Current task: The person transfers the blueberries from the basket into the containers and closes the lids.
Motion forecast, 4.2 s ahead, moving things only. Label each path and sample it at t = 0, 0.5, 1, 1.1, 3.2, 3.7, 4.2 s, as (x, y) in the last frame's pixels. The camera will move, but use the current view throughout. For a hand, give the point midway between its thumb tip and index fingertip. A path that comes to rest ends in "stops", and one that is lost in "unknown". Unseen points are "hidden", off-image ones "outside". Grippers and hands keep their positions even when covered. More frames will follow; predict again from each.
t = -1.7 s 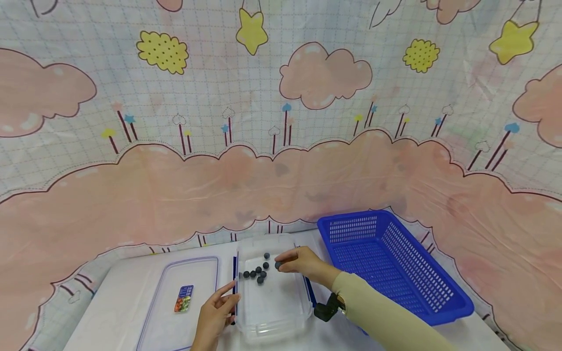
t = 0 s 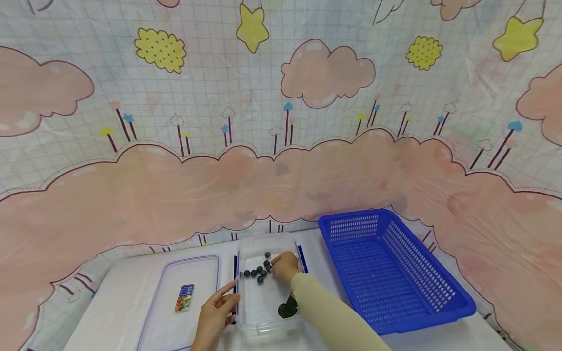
clear plastic lid with blue rim and sticker: (184, 299) (184, 299) (184, 299) (184, 299) (179, 304) (167, 314) (163, 312)
left hand: (231, 287) (231, 287) (225, 288) (211, 288) (147, 305) (131, 315) (121, 309)
right hand: (265, 268) (263, 266) (250, 261) (240, 267) unknown

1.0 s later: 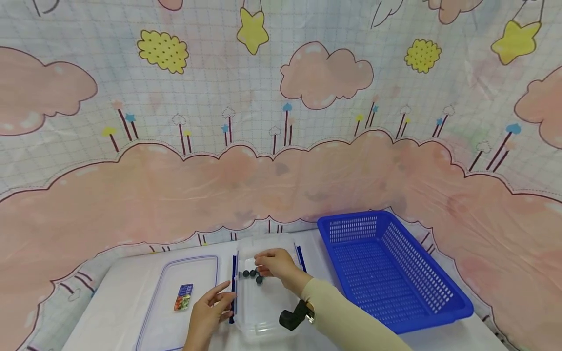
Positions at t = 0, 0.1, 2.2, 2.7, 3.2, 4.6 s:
clear plastic lid with blue rim and sticker: (183, 299) (183, 299) (179, 301) (167, 311) (162, 308) (216, 283)
left hand: (224, 286) (210, 285) (147, 302) (131, 310) (121, 305) (179, 274)
right hand: (249, 260) (238, 265) unknown

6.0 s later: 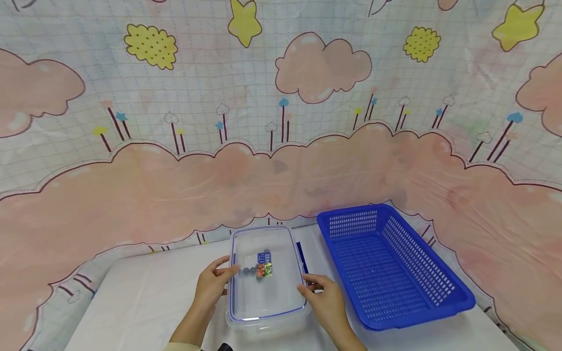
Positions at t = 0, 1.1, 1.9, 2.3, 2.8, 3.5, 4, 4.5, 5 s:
left hand: (227, 261) (232, 264) (233, 265) (233, 265) (233, 266) (230, 275) (228, 274) (233, 276) (234, 278)
right hand: (293, 282) (296, 281) (297, 283) (297, 285) (297, 285) (303, 275) (298, 272) stops

